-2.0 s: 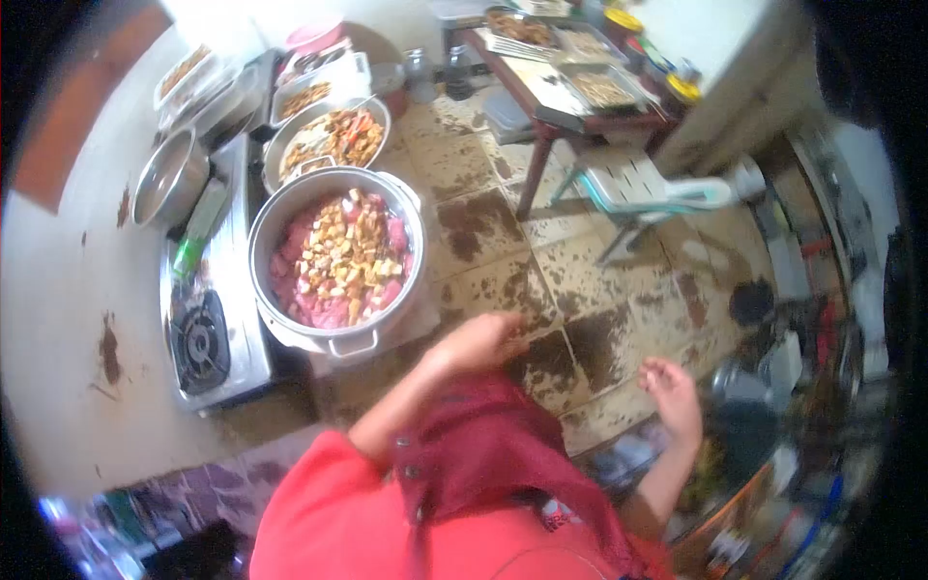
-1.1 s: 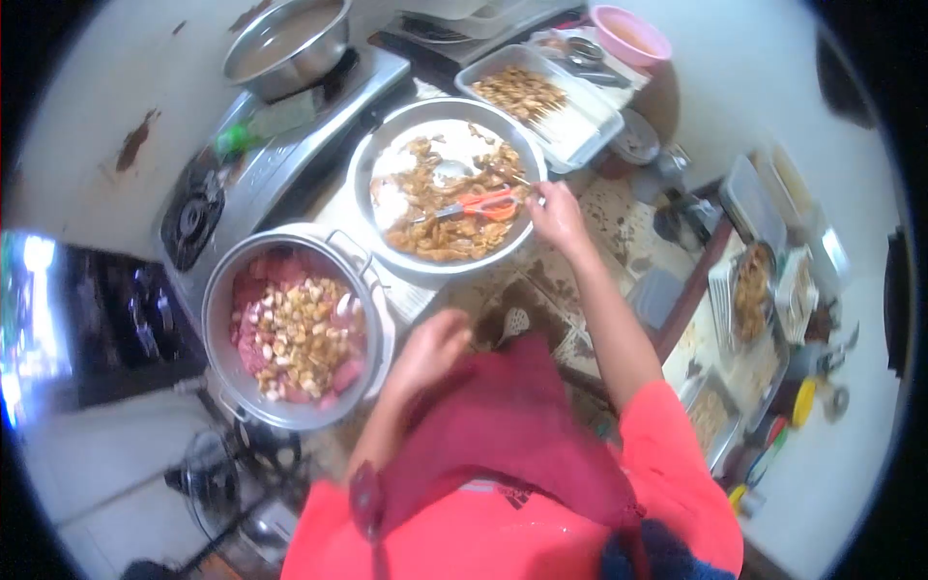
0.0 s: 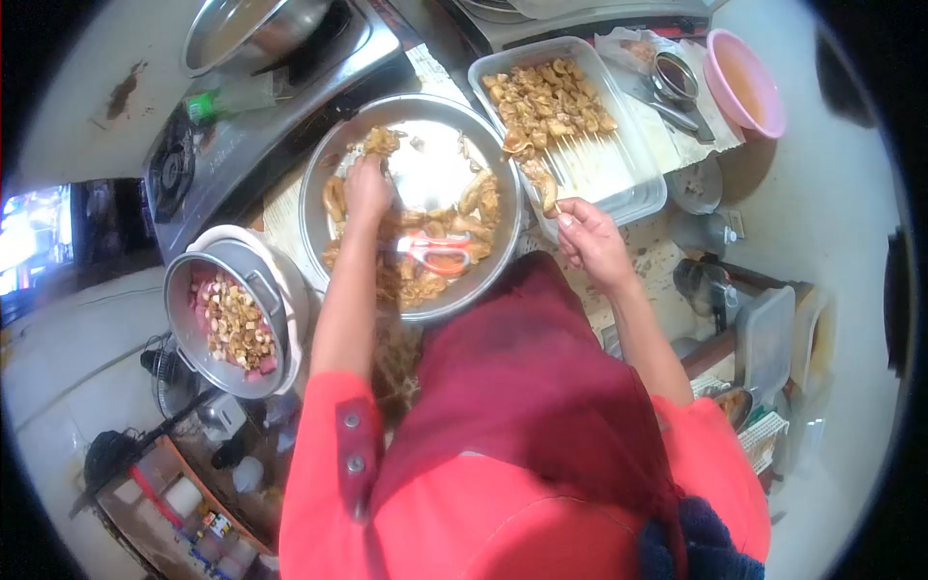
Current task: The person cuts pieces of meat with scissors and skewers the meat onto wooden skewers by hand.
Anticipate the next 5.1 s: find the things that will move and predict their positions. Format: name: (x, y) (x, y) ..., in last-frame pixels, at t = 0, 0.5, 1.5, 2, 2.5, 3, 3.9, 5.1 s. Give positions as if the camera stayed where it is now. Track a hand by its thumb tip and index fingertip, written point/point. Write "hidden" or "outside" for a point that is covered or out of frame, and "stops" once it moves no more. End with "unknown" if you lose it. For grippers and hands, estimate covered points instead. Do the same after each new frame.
wooden skewer loaded with meat: (534, 170) (502, 182) (473, 200) (462, 212) (431, 235) (434, 233) (421, 247) (411, 241)
browned meat piece: hidden hidden (382, 226) (348, 243) (355, 192) (354, 192) (356, 220) (372, 218)
left hand: (390, 173)/(382, 157) (417, 198)/(412, 194) (373, 225)/(370, 222) (346, 237)/(346, 236) (351, 195)/(351, 187) (356, 193)/(355, 186) (346, 216)/(356, 209) (349, 212)/(359, 205)
right hand: (562, 216)/(549, 212) (538, 221)/(527, 220) (509, 224)/(514, 216) (494, 231)/(500, 232) (485, 264)/(479, 254) (489, 260)/(483, 254) (477, 268)/(484, 272) (446, 261)/(438, 259)

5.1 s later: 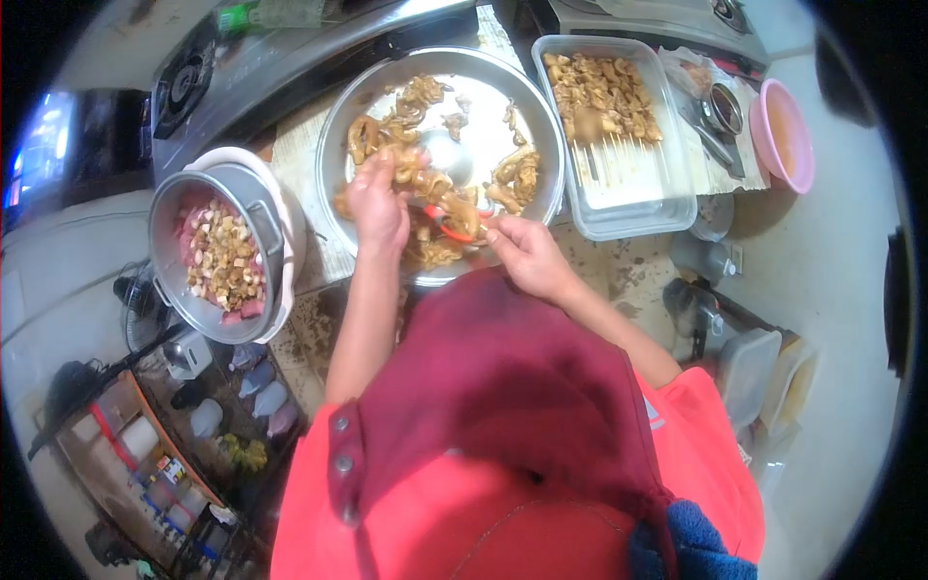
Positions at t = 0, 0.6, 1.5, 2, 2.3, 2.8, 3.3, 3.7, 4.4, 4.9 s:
orange-handled scissors: (435, 215) (435, 215) (435, 215) (435, 215) (435, 215) (453, 208) (480, 221) (469, 218) (465, 198) (469, 202)
wooden skewer loaded with meat: (447, 200) (514, 172) (534, 149) (536, 154) (518, 149) (518, 149) (518, 149) (518, 149) (518, 149) (491, 181)
small browned meat piece: hidden hidden hidden (498, 196) (393, 191) (383, 196) (397, 157) (399, 170) (396, 187) (397, 158)
left hand: (386, 154)/(398, 149) (426, 188)/(423, 178) (455, 202)/(452, 193) (496, 202)/(490, 198) (395, 195)/(394, 188) (370, 210)/(368, 201) (383, 170)/(376, 163) (404, 177)/(397, 169) (392, 194)/(391, 183) (386, 157)/(395, 147)
right hand: (489, 230)/(477, 226) (545, 202)/(537, 204) (571, 192)/(567, 192) (572, 198)/(565, 198) (515, 207)/(514, 187) (463, 235)/(466, 229) (480, 242)/(492, 253) (476, 226)/(476, 247) (505, 208)/(514, 197) (550, 229)/(544, 232)

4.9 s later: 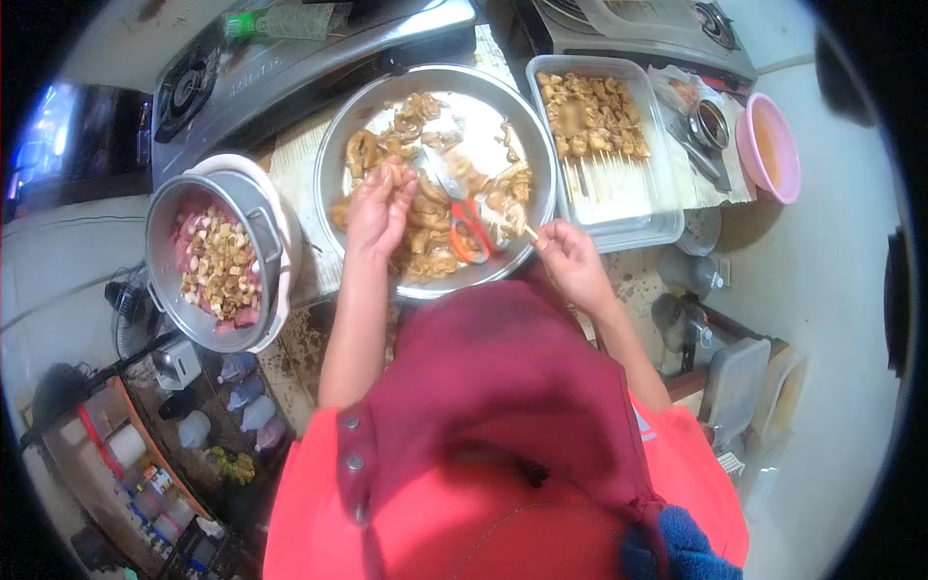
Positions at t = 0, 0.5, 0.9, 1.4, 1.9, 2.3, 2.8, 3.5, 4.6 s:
orange-handled scissors: (458, 206) (458, 206) (458, 206) (458, 206) (458, 206) (458, 206) (458, 206) (459, 204) (544, 196)
wooden skewer loaded with meat: (486, 196) (457, 216) (441, 209) (469, 178) (610, 130) stops
left hand: (385, 170)/(394, 161) (382, 170)/(390, 162) (383, 164)/(390, 153) (400, 154)/(402, 141) (414, 214)/(404, 201) (428, 225)/(420, 215) (418, 218)/(411, 207) (405, 247)/(397, 233) (426, 197)/(402, 180)
right hand: (543, 241)/(537, 244) (524, 256)/(519, 253) (513, 254)/(507, 248) (524, 236)/(511, 236) (617, 158)/(617, 156) (607, 154)/(606, 157) (611, 161)/(611, 164) (473, 239)/(488, 235) (537, 217)/(530, 206)

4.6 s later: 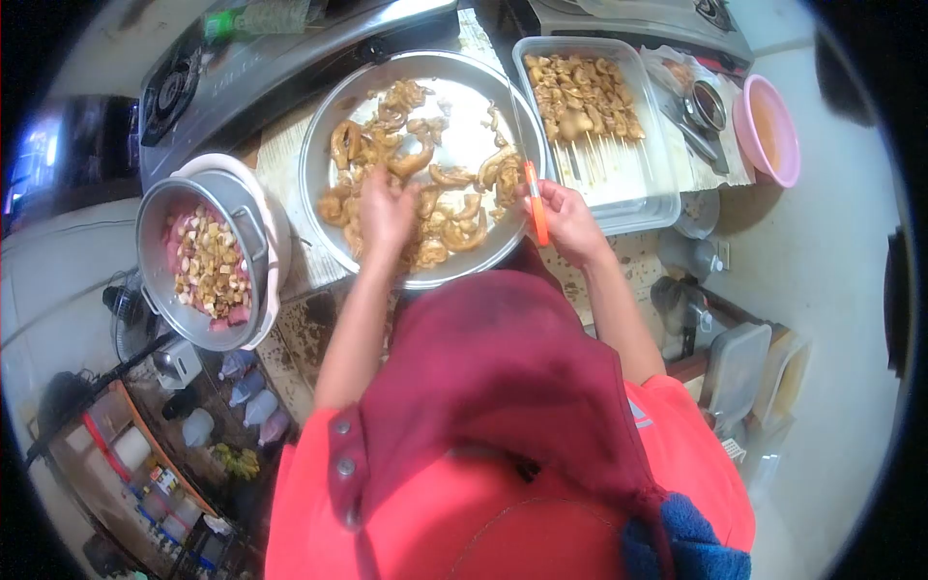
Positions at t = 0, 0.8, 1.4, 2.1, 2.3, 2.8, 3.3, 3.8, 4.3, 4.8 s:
orange-handled scissors: (531, 181) (510, 175) (514, 184) (473, 215) (476, 220) (476, 190) (466, 176) stops
nearly empty green skewer packet: (260, 19) (260, 19) (260, 19) (260, 19) (260, 19) (260, 19) (260, 19) (260, 19) (260, 19) (277, 30)
single bare wooden skewer: hidden hidden hidden hidden hidden hidden hidden hidden (324, 50) outside
browned meat strip: hidden (437, 206) (420, 203) (400, 185) (392, 180) (398, 194) (366, 213) (369, 221) (355, 214) (359, 225)
left hand: (411, 186)/(386, 170) (454, 239)/(458, 232) (421, 198)/(430, 193) (391, 181)/(398, 178) (382, 177)/(389, 173) (398, 194)/(403, 194) (379, 220)/(372, 219) (375, 229)/(378, 221) (360, 224)/(360, 221) (365, 234)/(367, 228)
right hand: (524, 203)/(518, 192) (512, 196)/(522, 187) (509, 199)/(505, 211) (478, 218)/(478, 247) (478, 215)/(477, 245) (471, 202)/(482, 225) (479, 181)/(479, 153) (314, 32)/(323, 24) (346, 67)/(358, 68) (340, 79)/(345, 70)

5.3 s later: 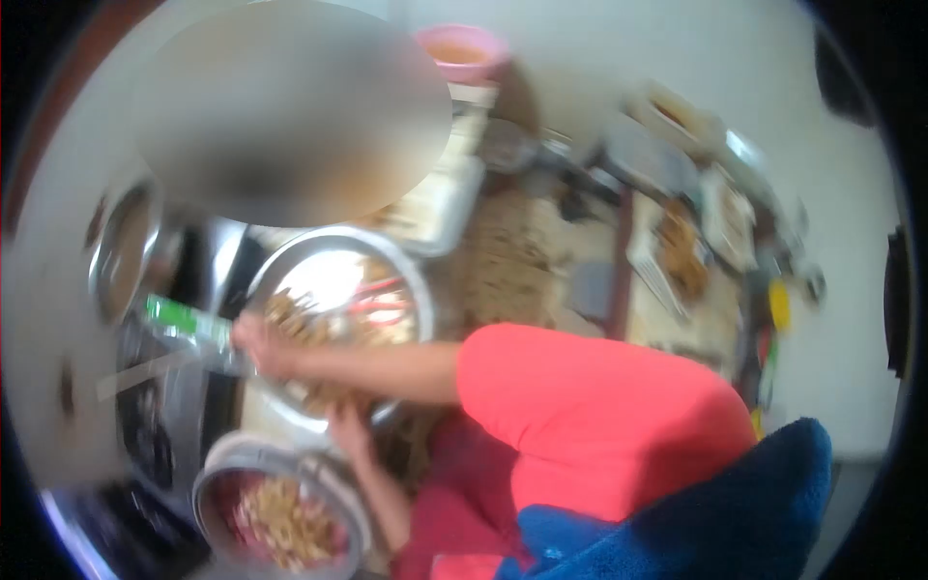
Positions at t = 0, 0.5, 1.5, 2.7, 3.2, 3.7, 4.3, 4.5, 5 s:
nearly empty green skewer packet: (196, 325) (743, 354) (723, 395) stops
full green skewer packet: hidden (767, 369) (767, 369) (767, 369) (772, 364) (723, 381) (719, 361) (704, 382) (665, 361)
single bare wooden skewer: (157, 370) hidden hidden (689, 364) (696, 369) (734, 348) (714, 340) (689, 366) (659, 361)
left hand: (355, 399)/(348, 398) (377, 392)/(372, 388) (551, 333)/(538, 323) (683, 387)/(682, 390) (693, 388)/(691, 392) (730, 381)/(726, 382) (713, 349)/(713, 350) (688, 366)/(691, 371) (660, 356)/(663, 361)
right hand: (248, 349)/(241, 348) (731, 380)/(730, 375) (740, 392)/(739, 387) (717, 461)/(717, 460) (765, 381)/(768, 384) (728, 407)/(722, 399) (727, 406)/(723, 402) (720, 415)/(717, 415) (762, 432)/(759, 435)

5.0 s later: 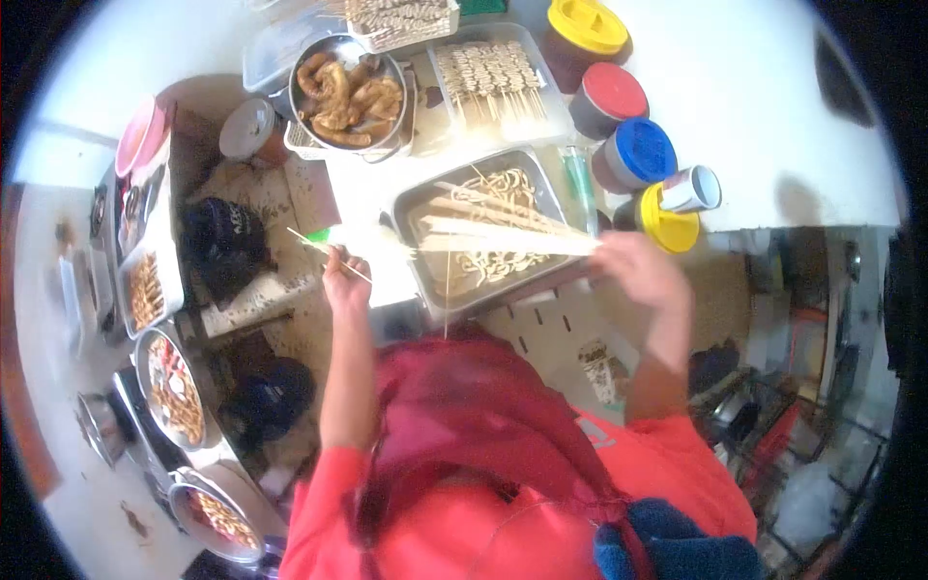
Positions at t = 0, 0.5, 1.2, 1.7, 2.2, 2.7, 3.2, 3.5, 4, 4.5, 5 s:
full green skewer packet: (355, 242) (355, 295) (316, 339) (289, 351) (223, 347) (148, 401) (134, 443) stops
single bare wooden skewer: (329, 255) (323, 303) (289, 346) (256, 357) (191, 363) (165, 437) (171, 437) (157, 423) (146, 391) (111, 384) (143, 390)
bunch of wooden skewers: (508, 232) (523, 211) (477, 211) (470, 253) (262, 359) hidden hidden hidden hidden hidden hidden
left hand: (329, 249)/(337, 251) (321, 300)/(330, 297) (285, 343)/(293, 332) (254, 352)/(257, 346) (196, 361)/(198, 359) (166, 430)/(168, 424) (168, 429)/(169, 422) (156, 411)/(158, 407) (155, 409)/(157, 407) (153, 417)/(154, 418) (148, 418)/(151, 415)
right hand: (599, 255)/(602, 259) (507, 164)/(505, 164) (496, 219)/(501, 204) (474, 252)/(479, 246) (217, 379)/(228, 364) (153, 401)/(152, 398) (127, 434)/(122, 426) (160, 405)/(165, 402) (147, 369)/(151, 370) (108, 369)/(109, 372) (142, 377)/(148, 379)

